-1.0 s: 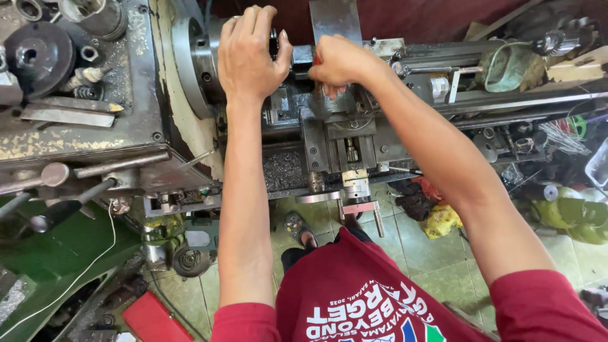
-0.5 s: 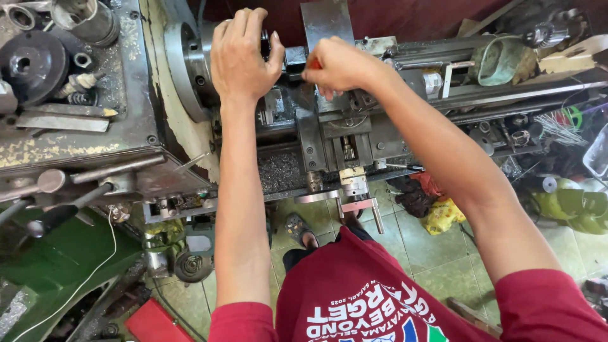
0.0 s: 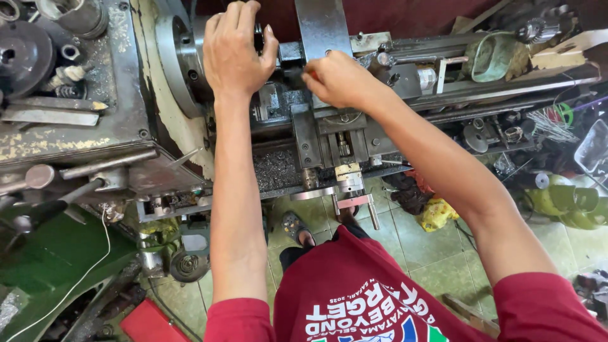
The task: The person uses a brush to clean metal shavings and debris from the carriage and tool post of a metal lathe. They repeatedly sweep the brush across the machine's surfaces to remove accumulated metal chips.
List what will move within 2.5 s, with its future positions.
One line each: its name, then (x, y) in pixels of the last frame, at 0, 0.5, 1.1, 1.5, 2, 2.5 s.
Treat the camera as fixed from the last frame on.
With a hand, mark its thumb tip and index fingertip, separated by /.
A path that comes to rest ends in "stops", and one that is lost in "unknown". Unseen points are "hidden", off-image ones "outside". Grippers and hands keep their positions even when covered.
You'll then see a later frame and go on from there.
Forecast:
small red-handled brush: (307, 80) (302, 71) (299, 91) (293, 76) (287, 79) (303, 81)
right hand: (304, 82)/(309, 86) (300, 62)/(311, 72) (296, 89)/(302, 95) (294, 81)/(308, 88) (291, 80)/(300, 95) (301, 87)/(310, 96)

